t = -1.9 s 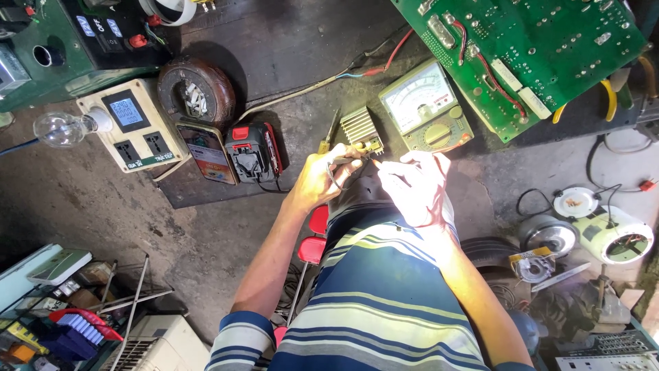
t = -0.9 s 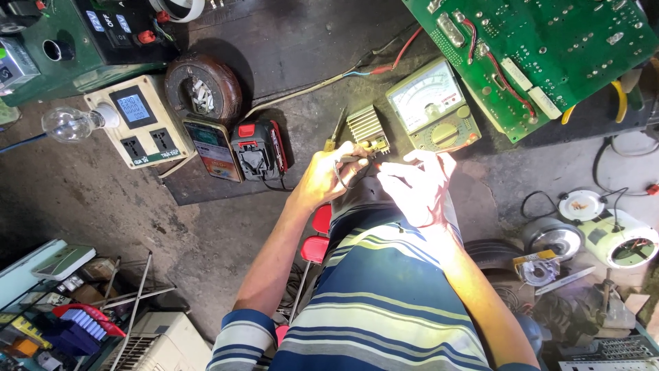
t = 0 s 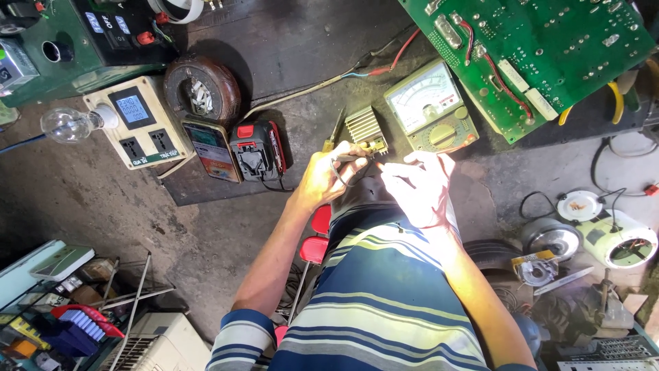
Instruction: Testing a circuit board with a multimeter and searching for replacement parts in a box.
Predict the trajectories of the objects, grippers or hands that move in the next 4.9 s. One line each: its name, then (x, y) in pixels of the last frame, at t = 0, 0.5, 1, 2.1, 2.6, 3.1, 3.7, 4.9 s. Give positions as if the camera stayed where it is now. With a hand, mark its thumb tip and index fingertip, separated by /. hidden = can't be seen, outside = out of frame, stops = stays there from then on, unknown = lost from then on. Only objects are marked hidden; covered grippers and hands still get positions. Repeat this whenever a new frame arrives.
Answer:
red multimeter probe: (387, 170) (387, 171) (387, 170) (389, 168) (390, 167) (389, 168) (394, 177) (429, 123)
black multimeter probe: (350, 159) (352, 160) (352, 159) (350, 160) (350, 161) (347, 160) (342, 172) hidden
left hand: (367, 159)/(369, 153) (369, 160)/(370, 154) (367, 160)/(369, 154) (366, 161)/(369, 156) (364, 165)/(365, 161) (364, 163)/(365, 159) (354, 181)/(357, 173) (374, 217)/(376, 213)
right hand: (384, 176)/(388, 172) (384, 176)/(387, 173) (384, 175)/(387, 173) (387, 172)/(390, 169) (387, 173)/(391, 170) (387, 173)/(391, 171) (397, 179)/(397, 178) (406, 154)/(418, 128)

